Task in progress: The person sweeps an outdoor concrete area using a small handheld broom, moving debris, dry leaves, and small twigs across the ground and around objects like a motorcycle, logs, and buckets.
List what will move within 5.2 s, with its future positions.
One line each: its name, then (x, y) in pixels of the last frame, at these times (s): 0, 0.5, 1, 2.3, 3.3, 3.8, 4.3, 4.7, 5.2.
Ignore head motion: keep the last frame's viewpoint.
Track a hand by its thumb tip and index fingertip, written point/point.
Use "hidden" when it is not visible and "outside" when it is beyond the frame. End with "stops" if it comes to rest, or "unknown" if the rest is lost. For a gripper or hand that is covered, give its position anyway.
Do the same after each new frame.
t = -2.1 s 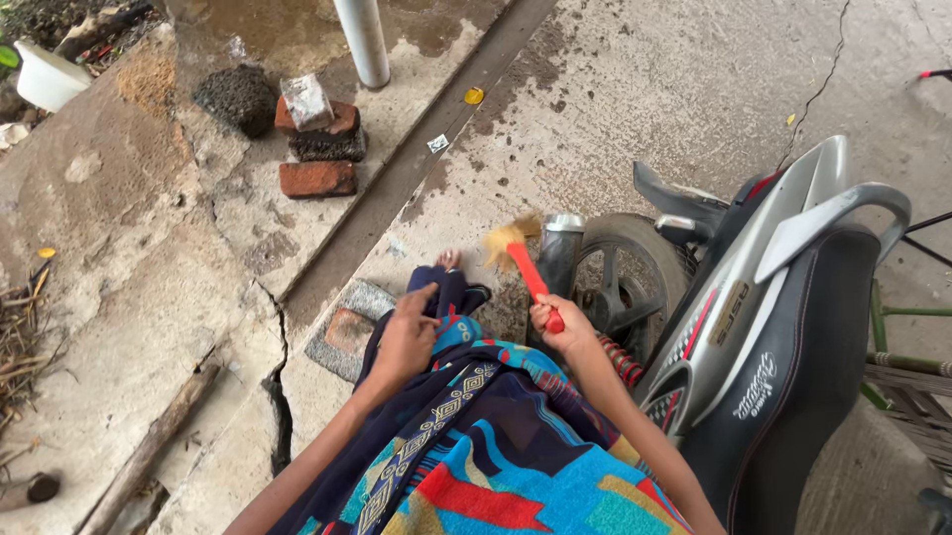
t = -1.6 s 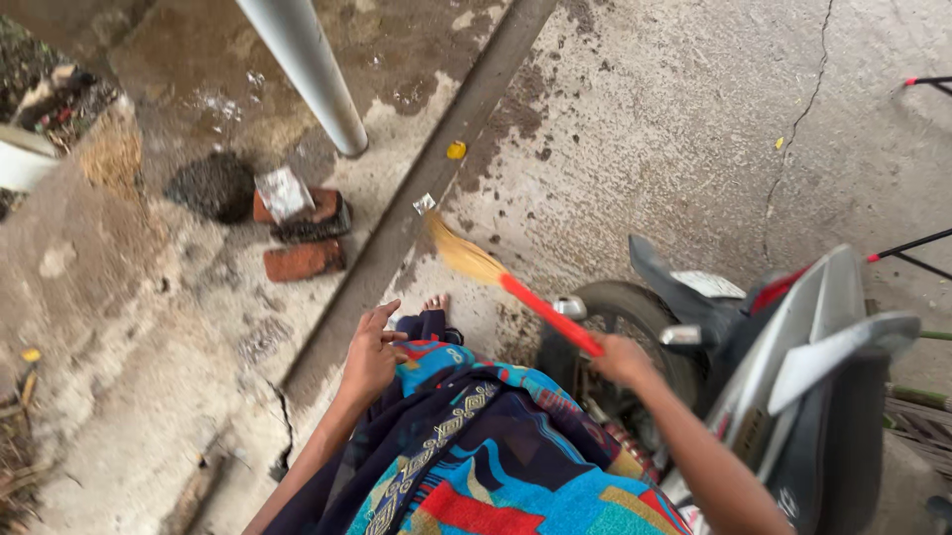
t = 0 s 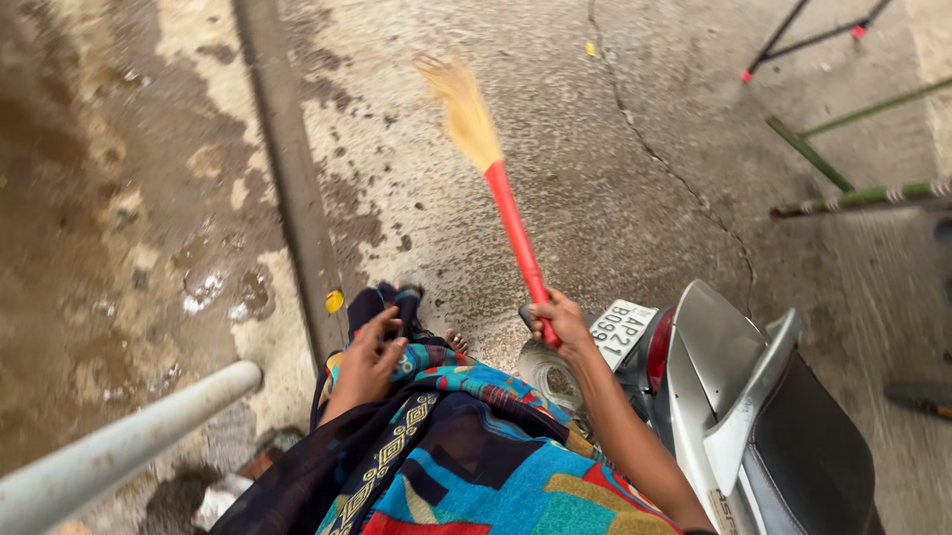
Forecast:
straw hand broom with red handle: (498, 181) (621, 239) (610, 90) (825, 143) outside (900, 9) (871, 25) (802, 19) outside
left hand: (401, 340)/(392, 309) (366, 186)/(366, 167) (481, 42)/(488, 31) outside outside outside outside outside outside
right hand: (531, 310)/(533, 296) (589, 242)/(593, 248) (584, 213)/(605, 206) (764, 188)/(768, 187) outside (946, 65)/(946, 59) (928, 101)/(937, 83) (871, 97)/(876, 73) (816, 4)/(823, 6)

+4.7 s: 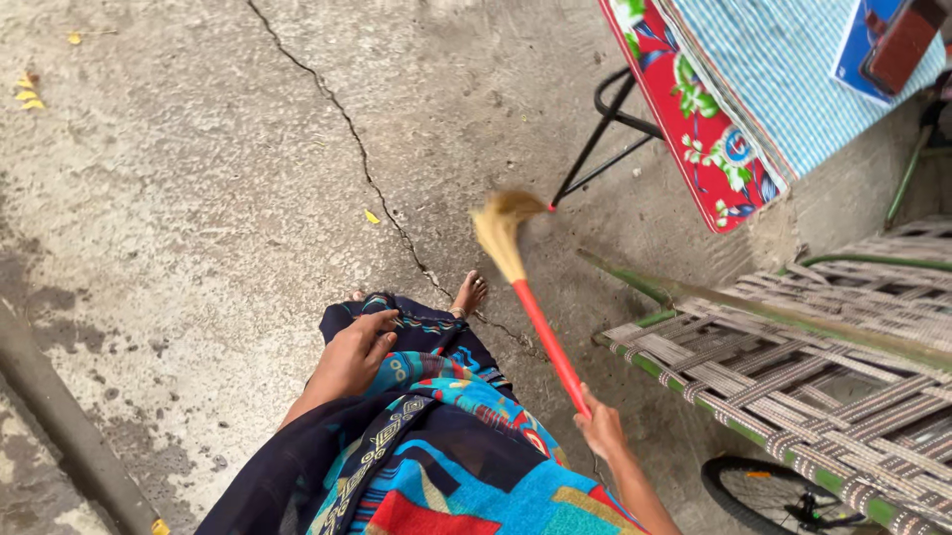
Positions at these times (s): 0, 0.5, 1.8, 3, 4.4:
straw hand broom with red handle: (524, 291) (540, 226) (502, 278) (485, 83) (281, 86)
left hand: (391, 336)/(392, 313) (315, 343)/(317, 319) (385, 338)/(384, 314) (344, 260)/(339, 241) (361, 212)/(342, 190)
right hand: (573, 413)/(583, 375) (521, 301)/(531, 297) (577, 380)/(578, 355) (507, 143)/(515, 141) (482, 130)/(462, 117)

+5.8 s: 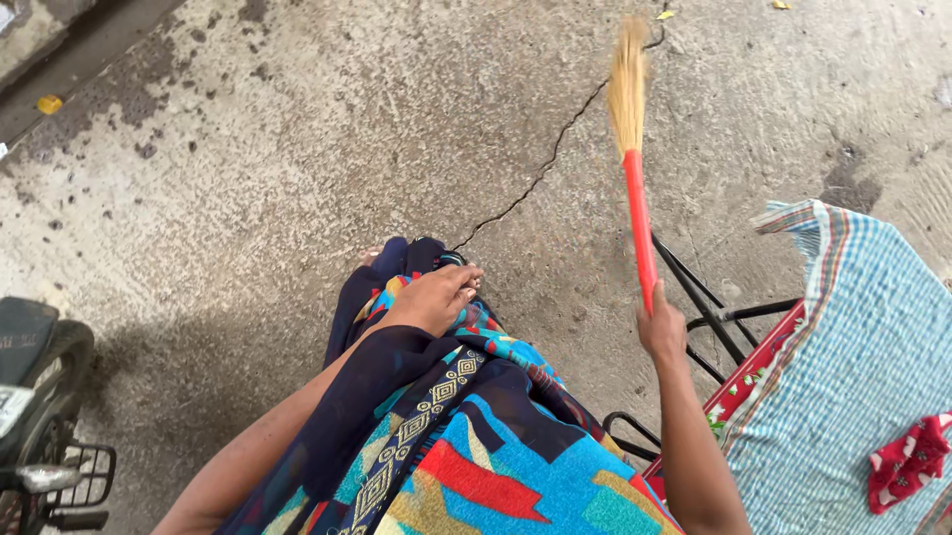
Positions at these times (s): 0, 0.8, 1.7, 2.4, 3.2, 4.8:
straw hand broom with red handle: (634, 166) (609, 138) (330, 149) outside outside outside
left hand: (468, 292)/(477, 273) (568, 202)/(563, 187) (405, 176)/(407, 180) (631, 40)/(626, 40) (557, 2)/outside outside
right hand: (638, 314)/(660, 283) (600, 236)/(600, 230) (655, 120)/(649, 98) (733, 82)/(726, 64) outside outside

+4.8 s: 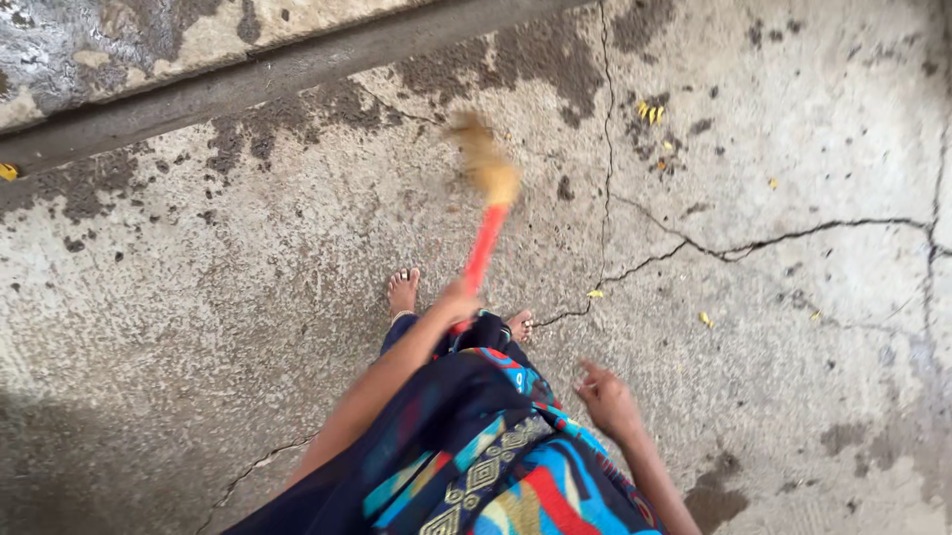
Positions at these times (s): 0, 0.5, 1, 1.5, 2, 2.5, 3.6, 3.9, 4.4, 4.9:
straw hand broom with red handle: (491, 223) (627, 224) (627, 311) (632, 334) (770, 322) (624, 234) (835, 114) (812, 19) (881, 60) outside
left hand: (485, 295)/(470, 285) (581, 370)/(572, 364) (522, 373)/(511, 352) (552, 370)/(542, 347) (571, 365)/(563, 341) (578, 280)/(569, 261) (667, 91)/(649, 83) (717, 69)/(695, 63) (700, 76)/(680, 72) (692, 89)/(670, 86)
right hand: (578, 385)/(584, 363) (586, 357)/(588, 338) (623, 393)/(627, 391) (661, 464)/(667, 446) (717, 413)/(732, 404) (635, 337)/(645, 311) (785, 181)/(785, 181) (777, 142)/(785, 128) (804, 123)/(814, 118) (862, 22)/(863, 15)

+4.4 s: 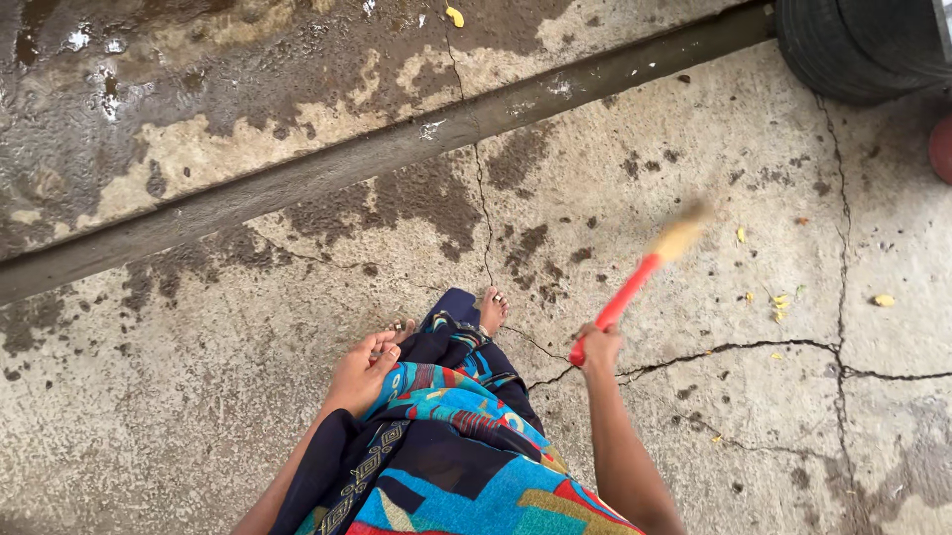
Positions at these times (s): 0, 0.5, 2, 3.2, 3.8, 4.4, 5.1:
straw hand broom with red handle: (649, 266) (653, 145) outside (818, 110) (819, 196) (863, 259) (828, 309)
left hand: (396, 349)/(392, 333) (400, 351)/(396, 336) (346, 222)/(350, 217) (610, 183)/(609, 180) (651, 154)/(656, 149) (667, 101)/(663, 104) (705, 93)/(703, 99)
right hand: (584, 321)/(594, 316) (637, 223)/(645, 210) (514, 30)/(519, 3) (765, 204)/(778, 195) (757, 292)/(774, 284) (778, 317)/(802, 318) (723, 383)/(749, 386)

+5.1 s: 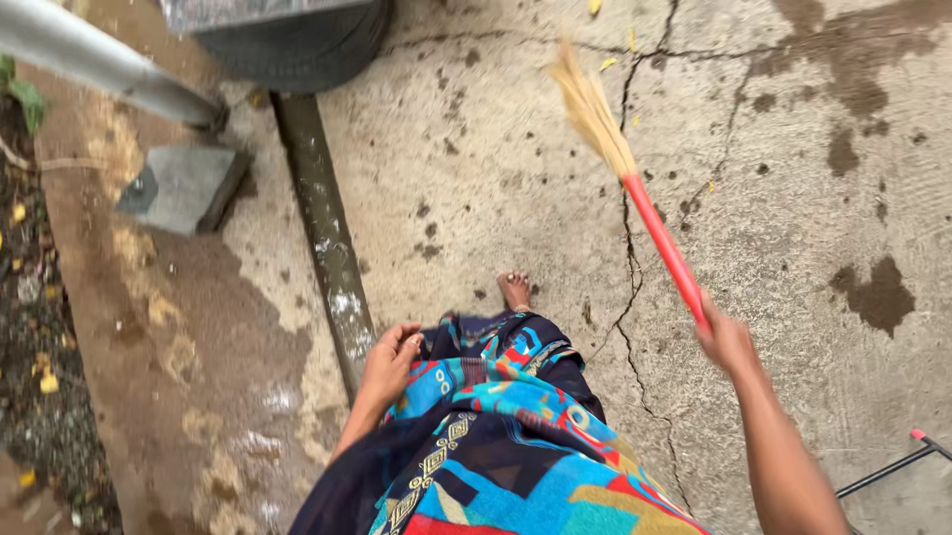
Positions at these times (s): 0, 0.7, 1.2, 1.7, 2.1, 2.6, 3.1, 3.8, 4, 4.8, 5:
straw hand broom with red handle: (634, 186) (635, 111) (769, 354) (663, 258) (748, 331) (748, 409) (802, 261) (799, 250) (785, 164) (737, 189) (802, 139)
left hand: (416, 338)/(418, 328) (521, 225)/(519, 221) (629, 169)/(624, 169) (732, 197)/(726, 199) (915, 210)/(900, 218) outside outside outside outside/(951, 294) (926, 239)/(909, 243) (951, 223)/(933, 228)
right hand: (696, 325)/(701, 292) (602, 208)/(606, 195) (684, 425)/(709, 417) (606, 339)/(624, 330) (632, 388)/(663, 394) (688, 413)/(690, 412) (728, 382)/(740, 372) (745, 301)/(749, 295) (746, 273)/(759, 257) (714, 283)/(708, 276) (779, 280)/(776, 261)

